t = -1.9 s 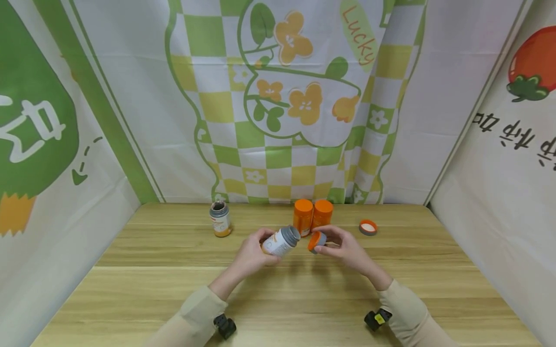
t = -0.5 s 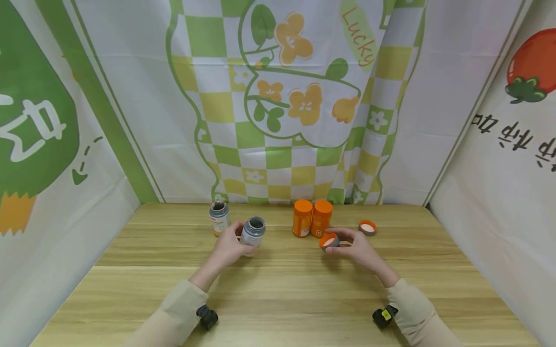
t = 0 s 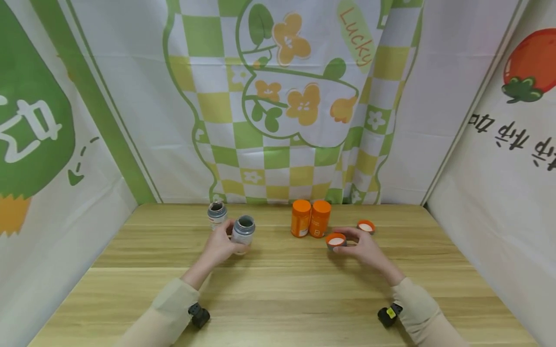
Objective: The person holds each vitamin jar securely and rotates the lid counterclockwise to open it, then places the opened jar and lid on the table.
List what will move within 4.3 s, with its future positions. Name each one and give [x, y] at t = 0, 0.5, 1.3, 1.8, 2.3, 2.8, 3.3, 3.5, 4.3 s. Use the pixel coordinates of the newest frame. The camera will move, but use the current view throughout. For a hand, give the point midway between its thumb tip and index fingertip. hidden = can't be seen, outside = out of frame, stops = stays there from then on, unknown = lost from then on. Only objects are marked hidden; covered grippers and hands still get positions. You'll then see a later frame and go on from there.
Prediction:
gray vitamin jar with white label: [242, 234] [233, 235] [223, 235] [218, 235] [215, 236] stops
orange and gray lid: [336, 241] [344, 242] [353, 241] [363, 240] [367, 240] [369, 240] stops
left hand: [239, 235] [231, 233] [220, 234] [214, 234] [211, 235] [208, 234] stops
right hand: [326, 237] [331, 237] [342, 238] [350, 236] [354, 237] [356, 239] [358, 238] stops

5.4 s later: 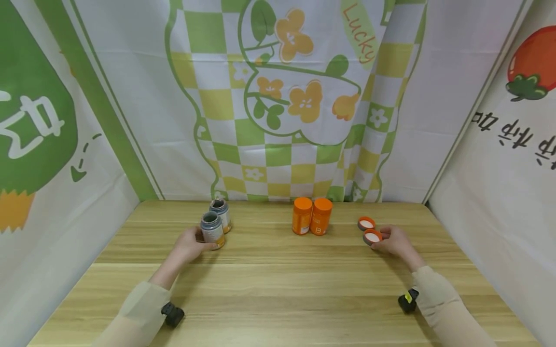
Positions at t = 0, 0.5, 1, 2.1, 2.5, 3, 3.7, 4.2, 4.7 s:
left hand: [207, 239] [202, 246] [216, 250] [247, 232] [257, 228] [265, 223] [276, 219] [285, 217] [291, 217]
right hand: [367, 238] [370, 244] [365, 247] [340, 244] [335, 241] [329, 238] [322, 237] stops

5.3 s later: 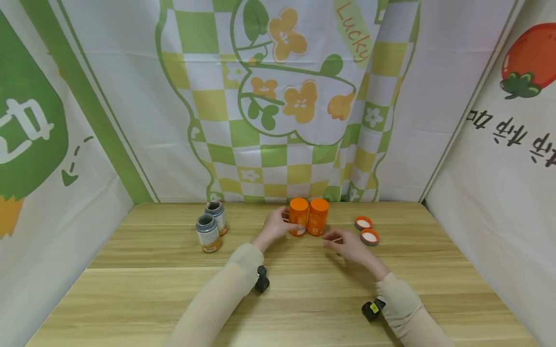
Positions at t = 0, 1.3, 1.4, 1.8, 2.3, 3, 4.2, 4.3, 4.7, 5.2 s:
orange vitamin jar: [298, 217] [292, 222] [292, 223] [290, 225] [288, 230] [290, 237] [296, 250] stops
left hand: [290, 218] [283, 225] [283, 226] [281, 228] [278, 233] [279, 241] [286, 253] stops
right hand: [315, 238] [314, 237] [313, 237] [310, 236] [305, 234] [302, 228] [296, 234] stops

